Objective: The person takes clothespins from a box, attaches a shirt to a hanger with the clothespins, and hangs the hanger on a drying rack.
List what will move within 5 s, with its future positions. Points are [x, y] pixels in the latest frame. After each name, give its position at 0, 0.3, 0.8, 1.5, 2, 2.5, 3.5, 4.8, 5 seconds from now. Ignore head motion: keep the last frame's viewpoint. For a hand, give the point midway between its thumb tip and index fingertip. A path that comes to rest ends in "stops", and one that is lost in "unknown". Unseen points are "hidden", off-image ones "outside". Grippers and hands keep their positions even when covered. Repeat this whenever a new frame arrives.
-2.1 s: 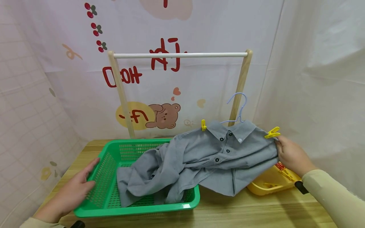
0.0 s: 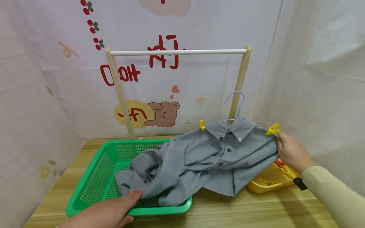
green plastic basket: [133, 177] [128, 178] [116, 179] [105, 177] [97, 177] [90, 176] [87, 175] stops
grey shirt pinned to a blue hanger: [206, 158] [207, 158] [207, 157] [210, 156] [211, 158] [215, 159] [219, 162] [214, 166] [213, 165]
left hand: [139, 208] [133, 209] [120, 210] [109, 209] [102, 211] [94, 210] [95, 196] [150, 179] [147, 178]
right hand: [277, 140] [278, 139] [280, 138] [287, 137] [288, 137] [295, 137] [302, 137] [290, 138] [289, 138]

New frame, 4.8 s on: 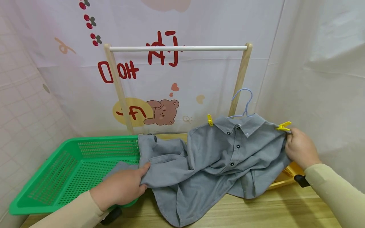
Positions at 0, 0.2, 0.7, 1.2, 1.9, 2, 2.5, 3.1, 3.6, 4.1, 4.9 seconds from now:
left hand: [148, 178] [146, 177] [145, 168] [167, 168] [150, 179] [148, 180] [148, 178] [163, 166] [136, 136] [127, 124] [126, 113]
right hand: [291, 136] [291, 137] [289, 136] [289, 137] [289, 137] [289, 137] [289, 137] [287, 136] [287, 135] [286, 135] [282, 133]

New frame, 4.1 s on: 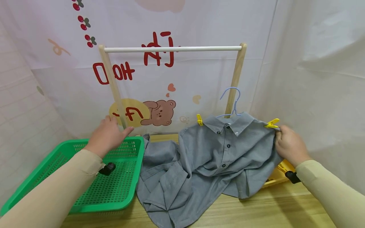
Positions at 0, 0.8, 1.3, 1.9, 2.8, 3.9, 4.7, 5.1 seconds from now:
grey shirt pinned to a blue hanger: [206, 165] [206, 166] [206, 166] [206, 166] [206, 154] [205, 141] [205, 136] [204, 137]
left hand: [124, 125] [122, 115] [124, 116] stops
right hand: [280, 133] [276, 132] [276, 132] [276, 133] [276, 123] [278, 107] [277, 100] [276, 100]

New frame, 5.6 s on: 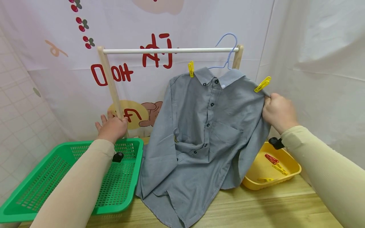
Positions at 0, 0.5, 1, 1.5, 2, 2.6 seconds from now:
right hand: [270, 101] [263, 102] [259, 106] [259, 108] [259, 103] [260, 103]

